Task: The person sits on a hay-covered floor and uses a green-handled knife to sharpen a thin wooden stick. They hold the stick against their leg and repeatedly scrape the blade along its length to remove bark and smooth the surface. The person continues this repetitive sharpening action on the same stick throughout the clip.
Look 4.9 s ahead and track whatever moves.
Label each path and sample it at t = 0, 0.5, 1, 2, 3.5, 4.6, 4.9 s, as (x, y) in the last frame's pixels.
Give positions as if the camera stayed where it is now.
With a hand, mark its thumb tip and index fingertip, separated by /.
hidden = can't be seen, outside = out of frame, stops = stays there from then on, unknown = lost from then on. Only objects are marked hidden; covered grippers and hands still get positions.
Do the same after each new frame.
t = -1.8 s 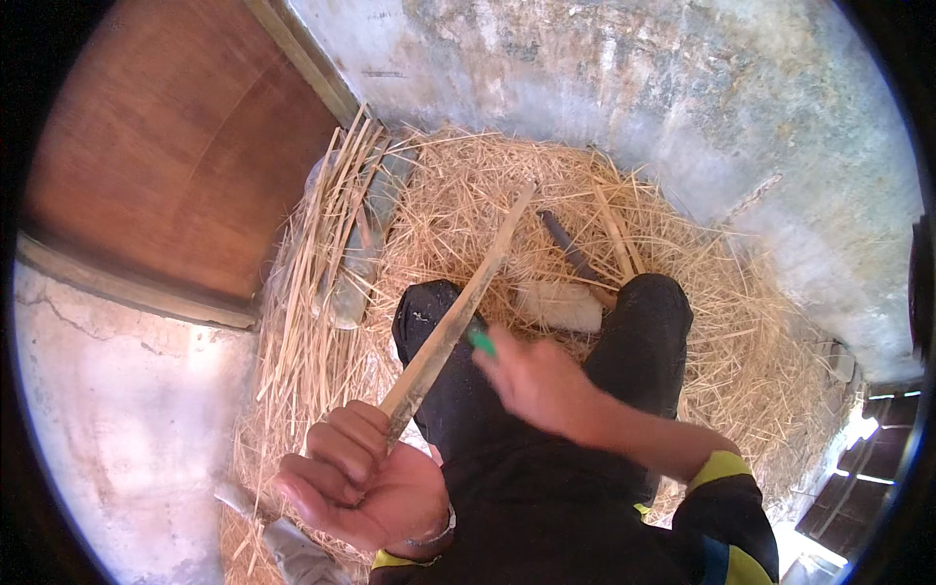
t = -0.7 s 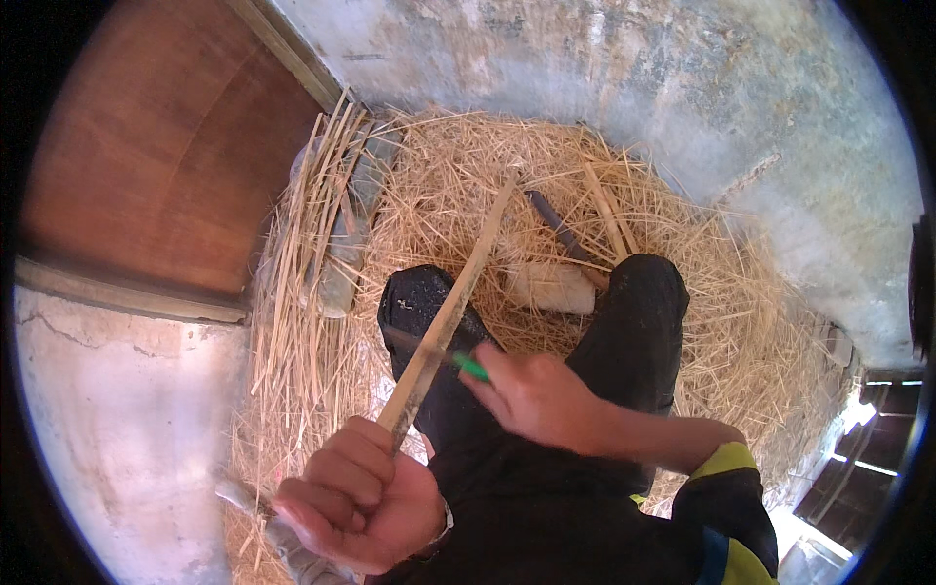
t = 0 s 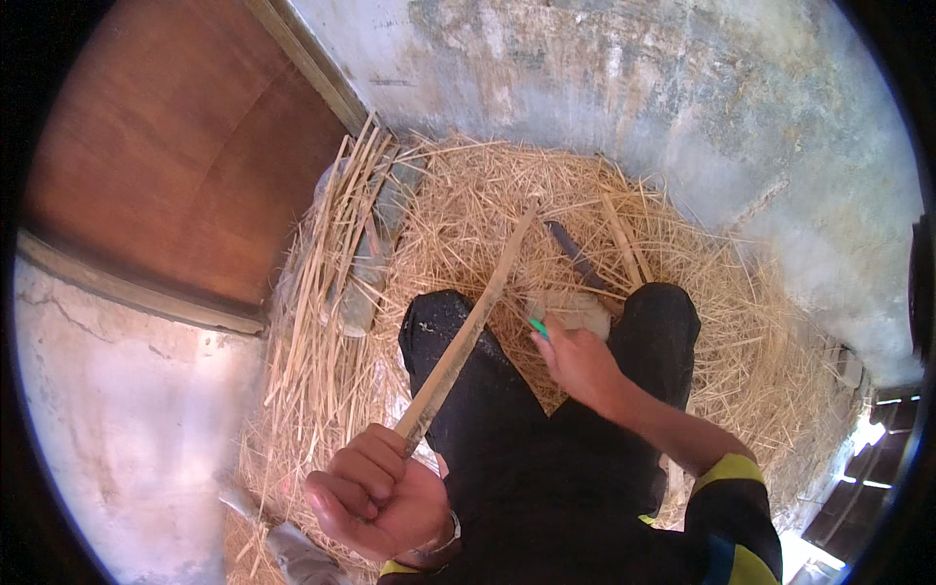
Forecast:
thin flat wooden stick: (471, 328) (492, 314) (525, 316) (482, 328) (476, 323) (458, 317) (460, 317)
green-handled knife: (534, 323) (502, 357) (488, 355) (527, 329) (496, 365) (507, 310) (507, 306)
left hand: (299, 496)/(366, 510) (384, 534)/(415, 515) (378, 535)/(408, 513) (443, 561)/(426, 527) (403, 545)/(409, 515) (285, 466)/(339, 486) (280, 460)/(335, 480)
right hand: (538, 340)/(550, 333) (510, 376)/(524, 361) (504, 382)/(517, 356) (539, 358)/(556, 349) (512, 388)/(534, 378) (513, 335)/(529, 327) (510, 327)/(529, 318)

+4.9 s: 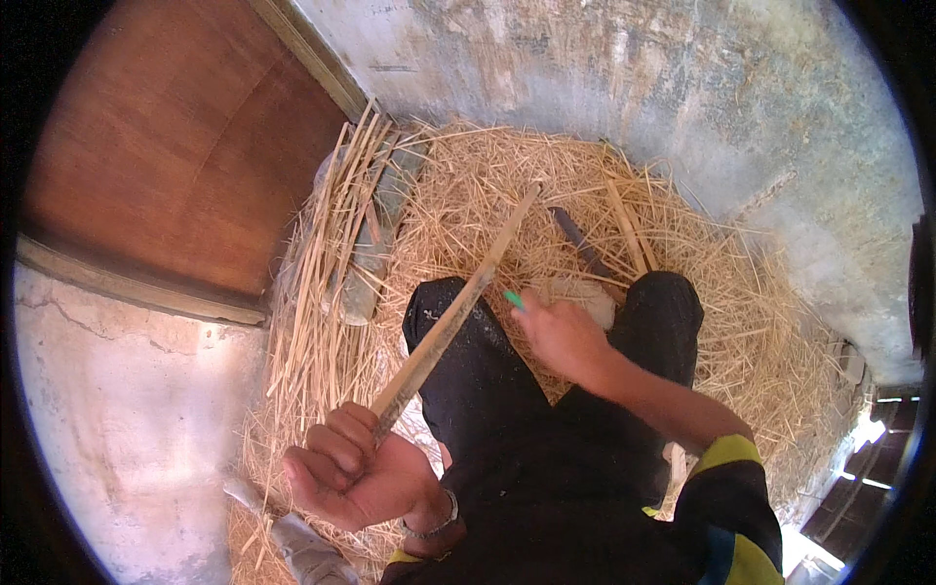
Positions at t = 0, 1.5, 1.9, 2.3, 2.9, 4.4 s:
thin flat wooden stick: (458, 309) (460, 305) (454, 311) (468, 305) (466, 304) (479, 298)
green-handled knife: (507, 294) (472, 346) (457, 398) (506, 323) (496, 315) (512, 290)
left hand: (275, 463)/(333, 481) (312, 489)/(361, 491) (357, 515)/(364, 497) (361, 516)/(370, 499) (295, 477)/(352, 487) (279, 460)/(339, 479)
right hand: (511, 315)/(530, 306) (482, 375)/(504, 365) (481, 418)/(502, 403) (513, 356)/(532, 349) (505, 340)/(526, 334) (515, 310)/(529, 302)

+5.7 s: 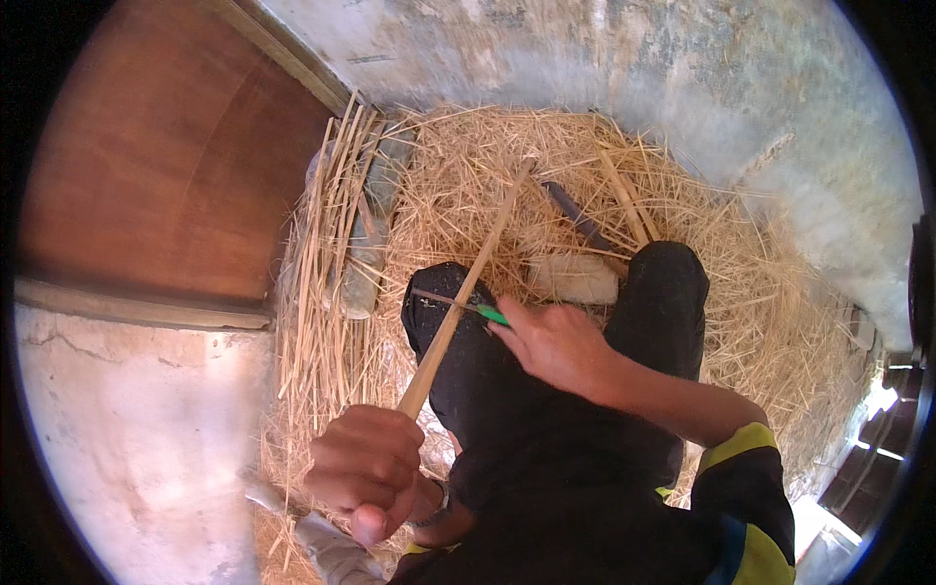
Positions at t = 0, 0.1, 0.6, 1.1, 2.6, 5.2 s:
thin flat wooden stick: (467, 288) (449, 285) (464, 291) (463, 305) (489, 290) hidden
green-handled knife: (481, 309) (463, 302) (479, 297) (489, 296) (539, 239) (538, 276)
left hand: (357, 518)/(376, 503) (318, 489)/(354, 484) (351, 508)/(373, 490) (376, 532)/(396, 496) (453, 559)/(426, 511) unknown
right hand: (497, 328)/(514, 314) (486, 324)/(501, 309) (491, 320)/(508, 308) (504, 317)/(515, 302) (544, 248)/(554, 233) (537, 293)/(544, 278)

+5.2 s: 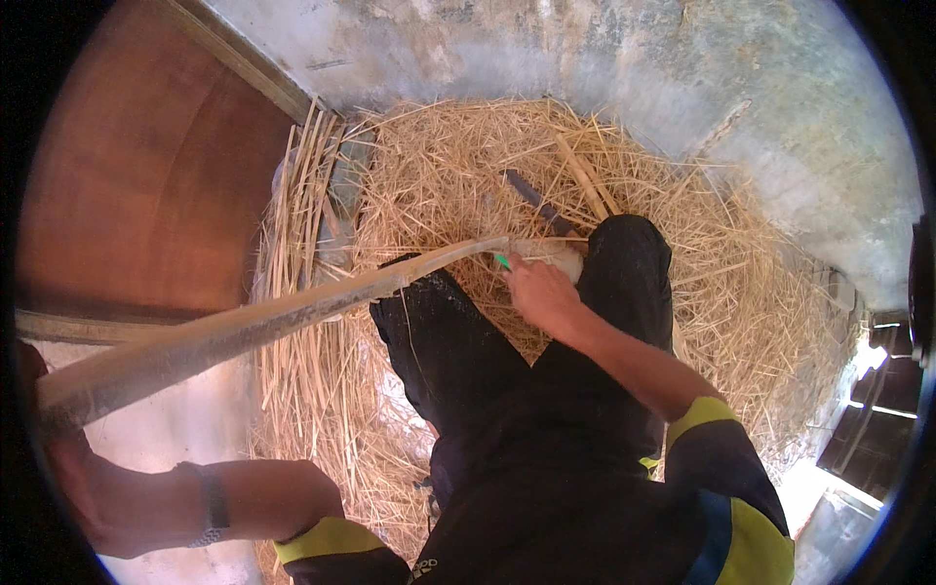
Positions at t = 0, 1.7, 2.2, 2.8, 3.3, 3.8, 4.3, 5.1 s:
thin flat wooden stick: hidden (329, 257) (374, 297) (387, 280) (384, 285) (382, 289) (388, 276) (390, 279)
green-handled knife: (499, 259) (471, 250) (407, 373) (405, 346) (429, 301) (404, 329) (437, 305) (419, 366)
right hand: (499, 275)/(505, 261) (467, 287)/(482, 277) (428, 400)/(429, 370) (432, 365)/(451, 348) (446, 338)/(465, 328) (439, 340)/(454, 325) (455, 342)/(470, 327) (448, 371)/(463, 353)

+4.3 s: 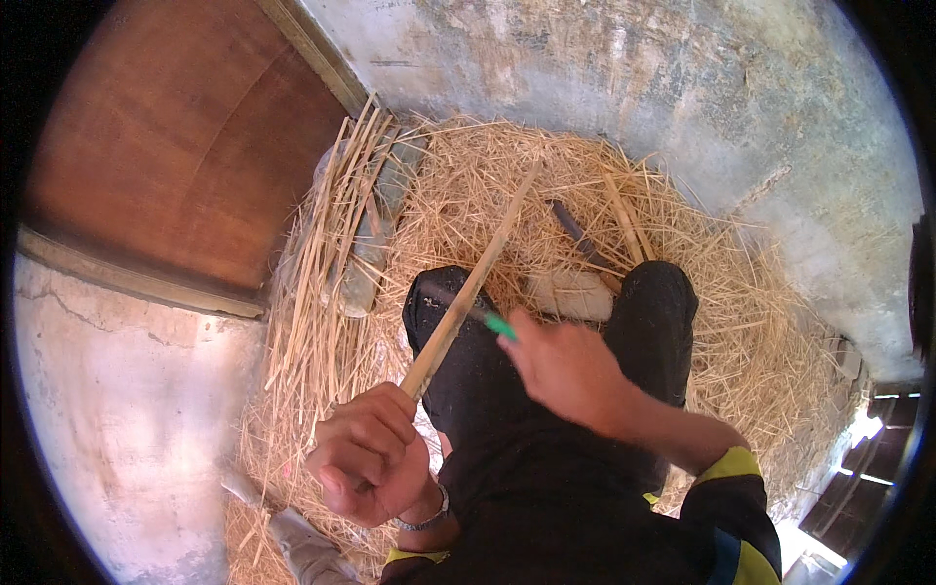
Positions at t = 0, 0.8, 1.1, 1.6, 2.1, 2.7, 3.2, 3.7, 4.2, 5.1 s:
thin flat wooden stick: (472, 285) (474, 288) (475, 289) (467, 325) (494, 302) (485, 293) (471, 291) (471, 294) (492, 291) (442, 312)
green-handled knife: (490, 320) (464, 375) (476, 346) (494, 331) (493, 343) (525, 298) (477, 336) (503, 298) (539, 275) (442, 373)
left hand: (320, 481)/(384, 475) (361, 526)/(395, 495) (374, 539)/(403, 499) outside/(381, 562) (419, 548)/(440, 508) (342, 525)/(402, 502) (314, 501)/(373, 495) (339, 521)/(394, 501) (396, 547)/(425, 505) (303, 429)/(328, 424)
right hand: (501, 358)/(517, 346) (492, 384)/(507, 369) (499, 363)/(516, 350) (505, 367)/(523, 352) (506, 367)/(524, 355) (523, 323)/(539, 311) (503, 342)/(518, 331) (513, 320)/(526, 308) (541, 299)/(552, 284) (466, 417)/(479, 393)

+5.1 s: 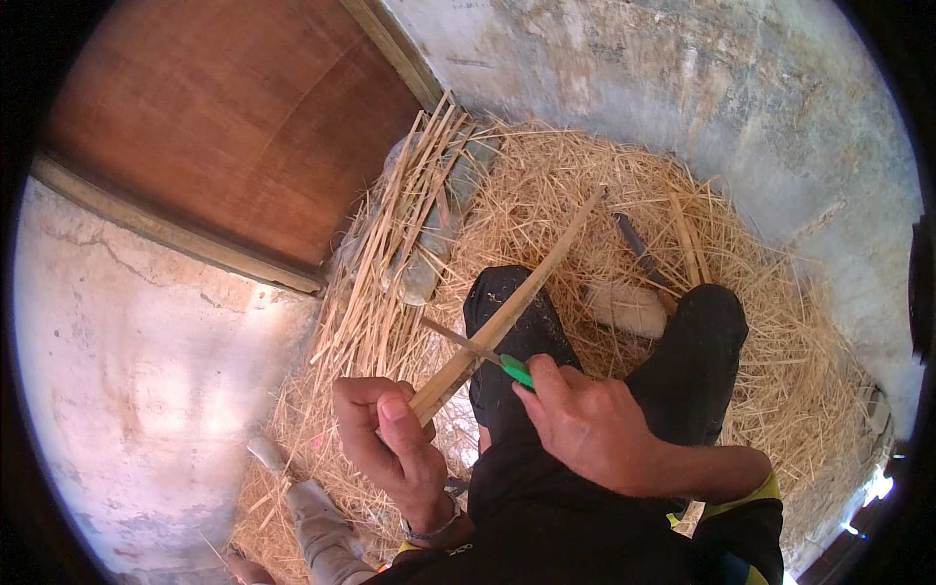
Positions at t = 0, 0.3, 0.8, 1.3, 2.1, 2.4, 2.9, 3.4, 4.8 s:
thin flat wooden stick: (519, 301) (524, 307) (507, 304) (517, 308) (544, 289) (548, 304) (537, 310) (554, 300) (559, 285)
green-handled knife: (505, 363) (548, 336) (471, 403) (464, 417) (625, 331) (505, 386) (617, 324) (493, 380) (599, 308)
left hand: (369, 394)/(389, 395) (373, 396)/(398, 402) (356, 434)/(390, 384) (388, 458)/(388, 382) (397, 433)/(384, 405) (441, 458)/(386, 397) (414, 436)/(375, 392) (401, 381)/(390, 393) (390, 376)/(394, 373)
right hand: (520, 408)/(536, 386) (547, 386)/(565, 376) (493, 450)/(517, 422) (497, 459)/(520, 434) (612, 375)/(631, 370) (536, 440)/(569, 423) (606, 358)/(620, 352) (512, 428)/(537, 407) (576, 357)/(596, 350)

